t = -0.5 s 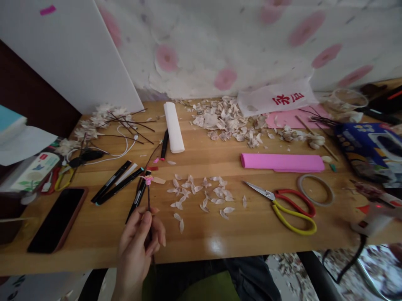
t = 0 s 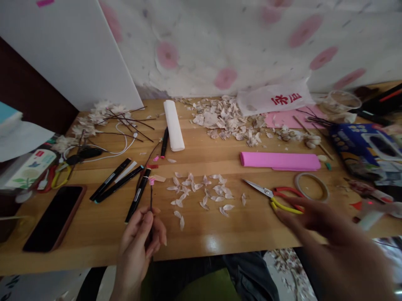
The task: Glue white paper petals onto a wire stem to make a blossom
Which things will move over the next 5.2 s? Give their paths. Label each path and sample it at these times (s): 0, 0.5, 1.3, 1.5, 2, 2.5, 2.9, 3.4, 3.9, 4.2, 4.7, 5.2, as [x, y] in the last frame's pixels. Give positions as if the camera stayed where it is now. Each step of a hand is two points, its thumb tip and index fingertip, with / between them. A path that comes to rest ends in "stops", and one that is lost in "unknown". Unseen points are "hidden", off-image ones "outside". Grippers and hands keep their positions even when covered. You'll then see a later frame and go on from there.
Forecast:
brown wire stem with pink flower center: [151, 199] [151, 203] [157, 204] [156, 203] [165, 203] [168, 202] [197, 208] [217, 219] [223, 223] [224, 224] [221, 224] [213, 215]
white paper petal: [177, 214] hidden hidden hidden hidden hidden [232, 225] [251, 210] [255, 216] [259, 218] [252, 213] [229, 198]
left hand: [154, 207]/[157, 213] [152, 213]/[156, 217] [159, 217]/[160, 220] [163, 219]/[158, 222] [175, 220]/[167, 219] [176, 216]/[170, 216] [200, 223]/[198, 227] [219, 234]/[216, 240] [226, 239]/[222, 244] [227, 239]/[223, 245] [225, 239]/[220, 244] [213, 230]/[215, 237]
right hand: [259, 212]/[261, 201] [179, 211]/[176, 212] [179, 222]/[173, 222] [178, 240]/[170, 238] [190, 244]/[180, 244] [194, 242]/[184, 243] [222, 221]/[217, 226] [239, 212]/[243, 205] [243, 211]/[247, 212] [249, 209]/[249, 207] [245, 206]/[243, 198] [251, 208]/[255, 203]

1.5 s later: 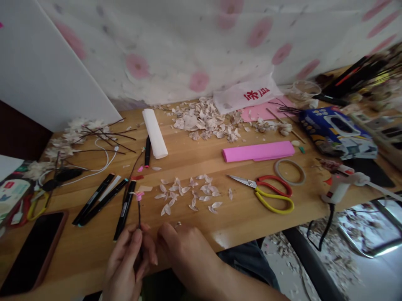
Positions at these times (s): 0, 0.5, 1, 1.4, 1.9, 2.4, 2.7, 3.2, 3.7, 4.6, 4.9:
brown wire stem with pink flower center: [139, 215] [148, 213] [151, 212] [180, 211] [200, 219] [205, 221] [207, 222] [204, 223] [196, 216] [207, 222] [207, 220]
white paper petal: hidden hidden hidden [207, 223] [218, 204] [221, 210] [225, 211] [219, 208] [204, 196] [220, 202] [220, 200]
left hand: [146, 229]/[145, 233] [158, 228]/[153, 228] [158, 224]/[156, 225] [182, 226]/[184, 231] [200, 233]/[202, 239] [206, 236]/[208, 242] [208, 237]/[209, 243] [206, 237]/[206, 243] [195, 230]/[201, 237] [200, 234]/[209, 240] [199, 233]/[210, 238]
right hand: [170, 247]/[161, 247] [183, 248]/[172, 251] [186, 246]/[176, 249] [204, 219]/[200, 225] [218, 208]/[217, 201] [220, 207]/[222, 207] [224, 204]/[223, 202] [220, 201]/[218, 194] [226, 202]/[230, 197] [213, 210]/[214, 217] [213, 208]/[215, 216]

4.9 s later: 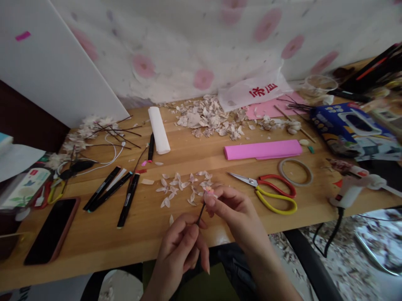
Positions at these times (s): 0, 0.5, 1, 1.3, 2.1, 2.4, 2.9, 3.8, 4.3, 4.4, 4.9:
brown wire stem with pink flower center: [201, 213] [203, 216] [201, 229] [200, 237] [203, 223] [201, 221] [201, 219] [200, 221] [202, 229] [205, 230] [207, 220]
white paper petal: [210, 191] [211, 195] [206, 222] [201, 230] [219, 199] [218, 203] [217, 197] [216, 200] [213, 209] [215, 211] [218, 200]
left hand: [193, 224]/[203, 230] [194, 224]/[204, 235] [195, 234]/[207, 248] [195, 239]/[203, 257] [195, 230]/[206, 242] [193, 232]/[205, 240] [197, 226]/[205, 231] [195, 230]/[204, 234] [196, 234]/[206, 247] [197, 236]/[205, 251] [199, 230]/[208, 240]
right hand: [203, 199]/[206, 207] [202, 205]/[211, 208] [200, 221]/[212, 226] [197, 237]/[210, 236] [203, 217]/[211, 212] [200, 211]/[208, 212] [202, 208]/[206, 208] [202, 213]/[207, 206] [209, 224]/[207, 217] [211, 226]/[208, 220] [212, 222]/[211, 209]

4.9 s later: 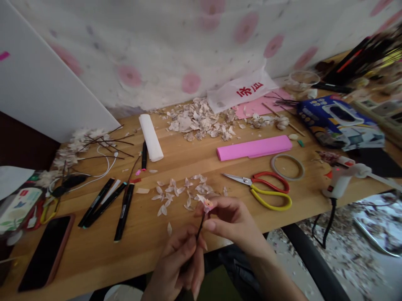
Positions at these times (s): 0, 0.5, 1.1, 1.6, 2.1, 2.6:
brown wire stem with pink flower center: [201, 226] [208, 243] hidden hidden [203, 213] [202, 219]
white hot glue gun: [340, 176] [340, 176] [340, 176] [346, 176] [329, 205] [281, 283]
white paper petal: [210, 205] [212, 223] hidden hidden [209, 193] [209, 195]
left hand: [194, 237]/[203, 247] [202, 254]/[204, 272] unknown
right hand: [203, 229]/[203, 216] [211, 247]/[209, 237] [237, 194]/[232, 192] [318, 171]/[338, 182] unknown

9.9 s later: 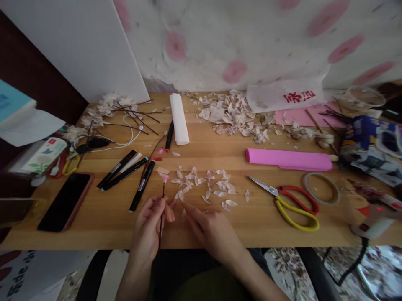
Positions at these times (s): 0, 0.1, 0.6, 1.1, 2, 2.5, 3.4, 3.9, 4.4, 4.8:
brown wire stem with pink flower center: [163, 194] [162, 192] [162, 186] [161, 186] [162, 189] [158, 188] [233, 210] [243, 219] [249, 223] [247, 223]
white paper petal: hidden hidden hidden hidden hidden [200, 166] [249, 210] [270, 214] [270, 216] [265, 212]
left hand: [168, 197]/[166, 202] [167, 195]/[166, 200] [165, 187]/[166, 193] [163, 189]/[164, 193] [163, 193]/[165, 197] [161, 193]/[162, 199] [238, 221]/[229, 221] [249, 228]/[238, 227] [253, 235]/[244, 234] [251, 234]/[243, 234]
right hand: [190, 217]/[183, 204] [184, 215]/[178, 199] [190, 212]/[186, 207] [192, 207]/[195, 189] [202, 180]/[198, 177] [201, 167]/[200, 169] [251, 213]/[248, 205] [281, 220]/[276, 214] [282, 225]/[277, 225] [274, 220]/[269, 221]

